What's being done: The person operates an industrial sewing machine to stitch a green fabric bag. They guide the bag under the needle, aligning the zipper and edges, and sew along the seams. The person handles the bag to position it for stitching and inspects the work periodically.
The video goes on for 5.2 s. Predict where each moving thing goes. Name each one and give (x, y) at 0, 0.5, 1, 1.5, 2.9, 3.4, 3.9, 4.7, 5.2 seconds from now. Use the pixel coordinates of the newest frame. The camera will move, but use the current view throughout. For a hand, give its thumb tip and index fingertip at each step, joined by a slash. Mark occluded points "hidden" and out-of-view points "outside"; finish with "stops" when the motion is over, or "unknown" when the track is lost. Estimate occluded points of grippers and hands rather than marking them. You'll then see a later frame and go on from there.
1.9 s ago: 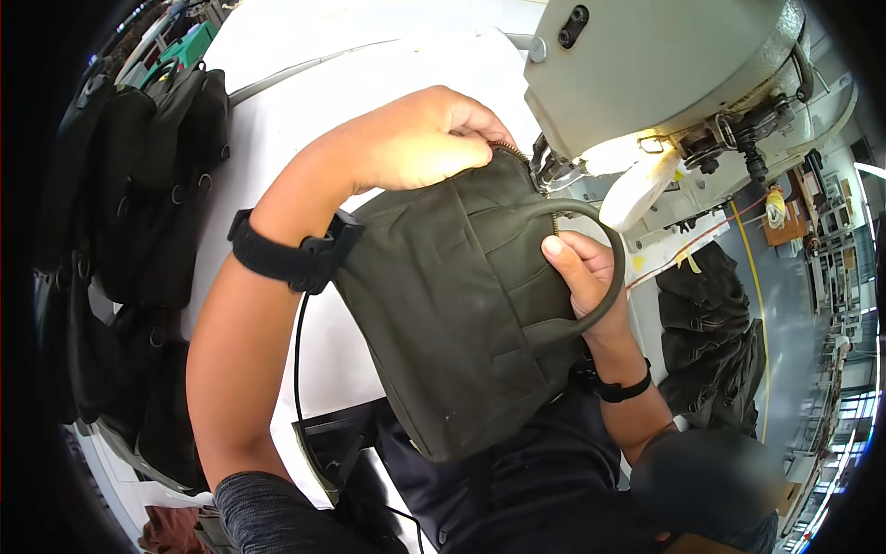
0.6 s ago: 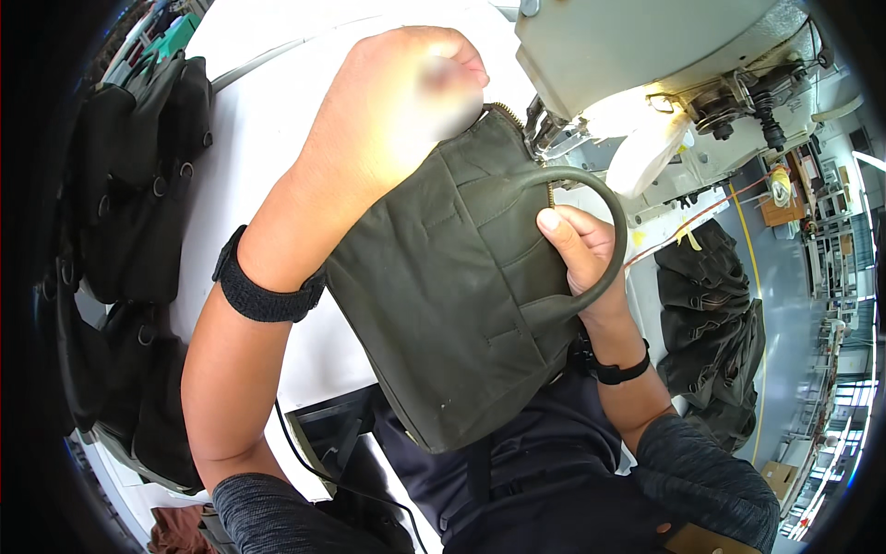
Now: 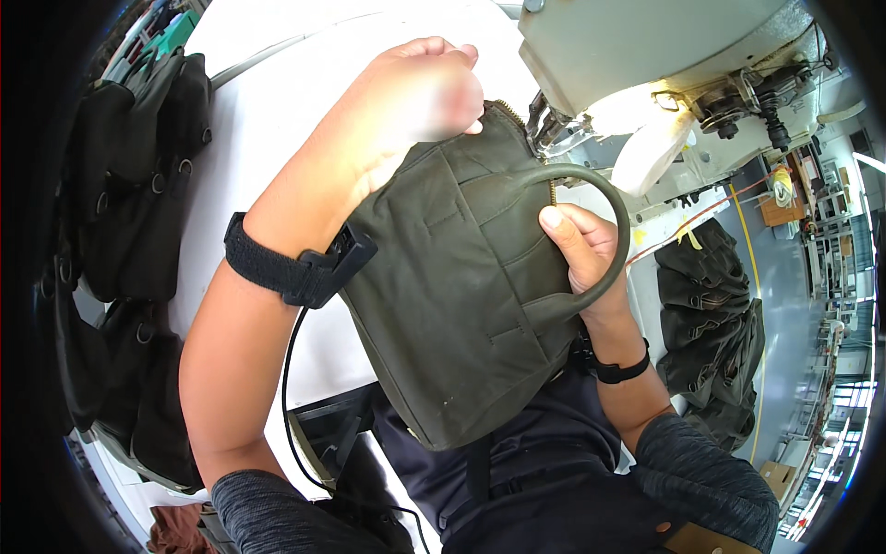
olive green zippered fabric bag: (464, 284) (467, 280) (463, 281) (463, 284) (460, 285) (463, 292) (478, 294) (470, 292) (484, 294)
left hand: (481, 52)/(481, 74) (475, 59)/(475, 77) (489, 113)/(502, 103) (472, 107)/(501, 102) (485, 127)/(489, 109) (500, 123)/(495, 111) (468, 154)/(473, 150) (431, 358)/(469, 336) (463, 372)/(459, 356)
right hand: (545, 212)/(526, 220) (545, 213)/(529, 222) (546, 212)/(529, 217) (549, 210)/(529, 217) (550, 213)/(527, 215) (549, 214)/(527, 215) (538, 216)/(519, 230) (563, 291)/(538, 289) (542, 316)/(535, 333)

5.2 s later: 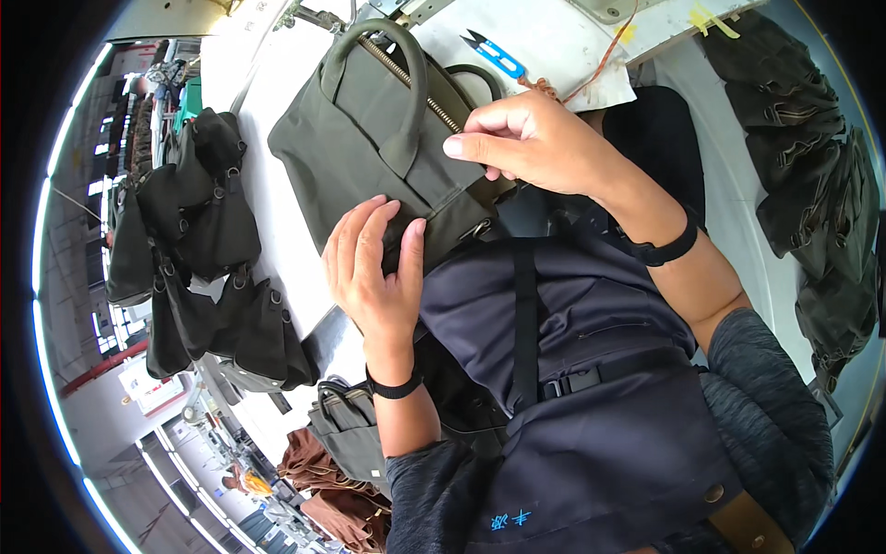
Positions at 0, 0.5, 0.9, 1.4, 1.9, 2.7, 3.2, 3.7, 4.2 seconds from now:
olive green zippered fabric bag: (385, 150) (373, 154) (376, 157) (368, 146) (384, 149) (375, 151) (368, 144) (391, 136) (380, 124)
left hand: (416, 224)/(393, 208) (473, 196)/(450, 173) (444, 190)/(448, 183) (454, 189)/(451, 190) (450, 187)/(448, 183) (449, 192)/(451, 184) (450, 199)/(450, 191) (369, 175)/(334, 103) (417, 153)/(362, 98)
right hand: (447, 147)/(475, 168) (446, 143)/(473, 175) (442, 155)/(470, 185) (447, 154)/(469, 187) (447, 155)/(465, 186) (453, 162)/(461, 188) (445, 169)/(467, 198) (465, 161)/(486, 192) (451, 168)/(446, 191)

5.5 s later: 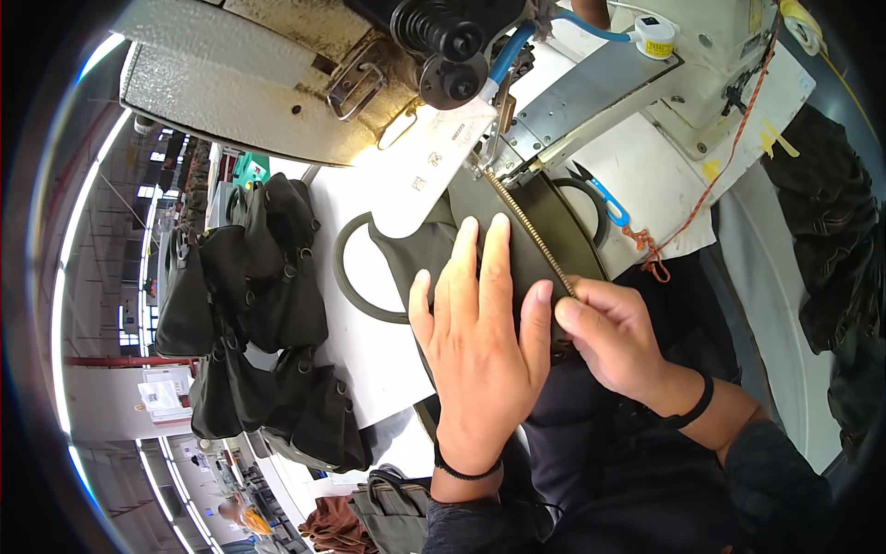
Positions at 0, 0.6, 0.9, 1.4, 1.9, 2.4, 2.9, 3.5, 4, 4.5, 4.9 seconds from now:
olive green zippered fabric bag: (491, 249) (486, 240) (477, 242) (453, 256) (424, 240) (406, 220) (418, 215) (412, 232) (407, 223) stops
left hand: (532, 287)/(496, 223) (525, 251)/(482, 197) (517, 248)/(487, 194) (542, 287)/(515, 248) (521, 252)/(491, 218) (482, 217)/(465, 193) (524, 215)/(484, 188) (483, 210)/(482, 193) (478, 207)/(479, 191) (479, 196)/(476, 186) (475, 197)/(473, 187)
right hand: (562, 307)/(535, 308) (548, 270)/(521, 272) (540, 256)/(532, 279) (534, 260)/(551, 287) (512, 219)/(539, 252) (488, 183)/(488, 211) (526, 172)/(515, 188) (499, 190)/(495, 207) (498, 179)/(496, 200) (496, 173)/(492, 199) (494, 175)/(486, 197)

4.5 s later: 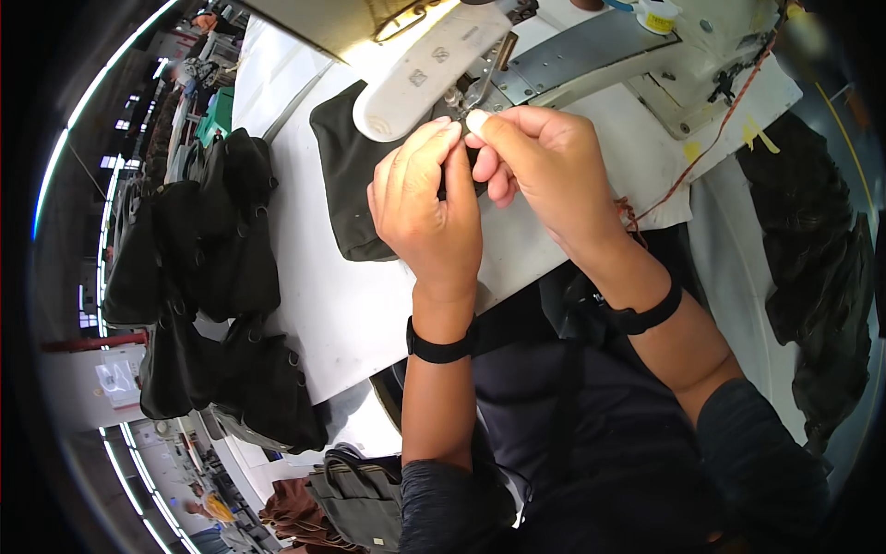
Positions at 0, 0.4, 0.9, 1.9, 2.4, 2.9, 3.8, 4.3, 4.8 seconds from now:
olive green zippered fabric bag: (374, 166) (377, 168) (381, 165) (380, 167) (383, 165) (409, 156) (454, 251) (477, 267) (485, 276)
left hand: (457, 144)/(457, 132) (453, 144)/(453, 132) (453, 139)/(452, 126) (446, 133)/(449, 120) (446, 128)/(448, 117) (441, 182)/(408, 144) (439, 124)/(439, 120) (446, 131)/(442, 135) (446, 130)/(457, 112)
right hand: (481, 118)/(472, 147) (479, 119)/(466, 145) (487, 100)/(485, 115) (478, 87)/(477, 99) (474, 80)/(488, 100) (523, 163)/(513, 149) (516, 157)/(506, 166) unknown

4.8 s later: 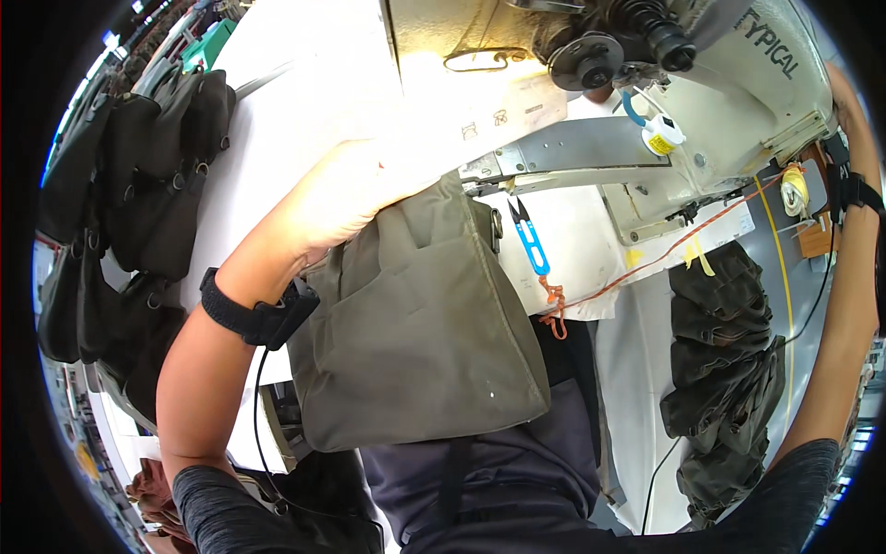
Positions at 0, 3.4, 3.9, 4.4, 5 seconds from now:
left hand: (431, 168)/(445, 153) (371, 146)/(374, 127) (383, 166)/(379, 148) (374, 158)/(378, 142) (405, 204)/(405, 186)

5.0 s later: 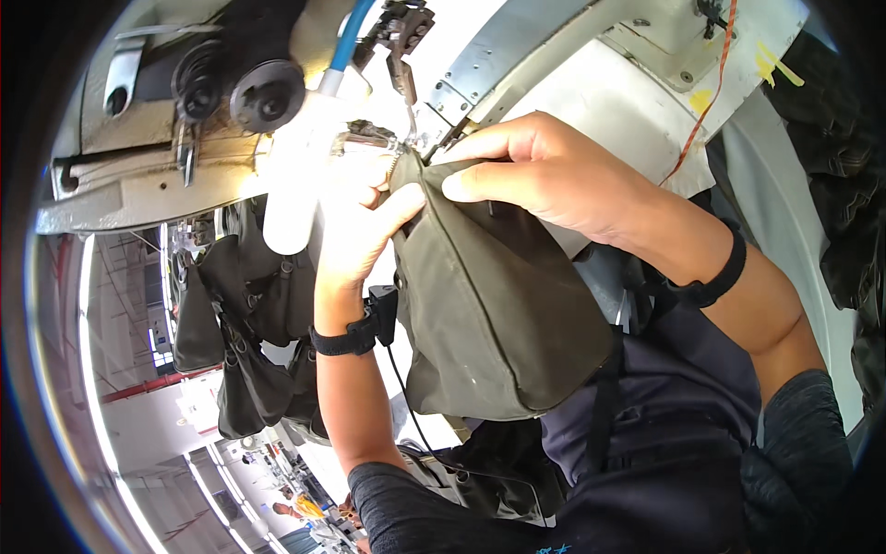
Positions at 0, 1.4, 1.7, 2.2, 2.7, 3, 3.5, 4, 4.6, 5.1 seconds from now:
olive green zippered fabric bag: (491, 291) (482, 273) (482, 268) (481, 266) (484, 271) (490, 264) (491, 267) (484, 267) stops
left hand: (427, 192)/(421, 176) (430, 167)/(403, 185) (438, 161)/(417, 175) (430, 162)/(413, 171) (438, 151)/(416, 171) (423, 150)/(407, 164) (427, 157)/(428, 156) (425, 156)/(428, 123) (421, 162)/(423, 160) (408, 185)/(406, 157)
right hand: (450, 185)/(433, 192) (452, 137)/(465, 136) (449, 121)/(447, 104) (445, 125)/(446, 105) (451, 134)/(455, 122) (447, 130)/(455, 119) (445, 120)/(450, 115) (446, 120)/(451, 117) stops

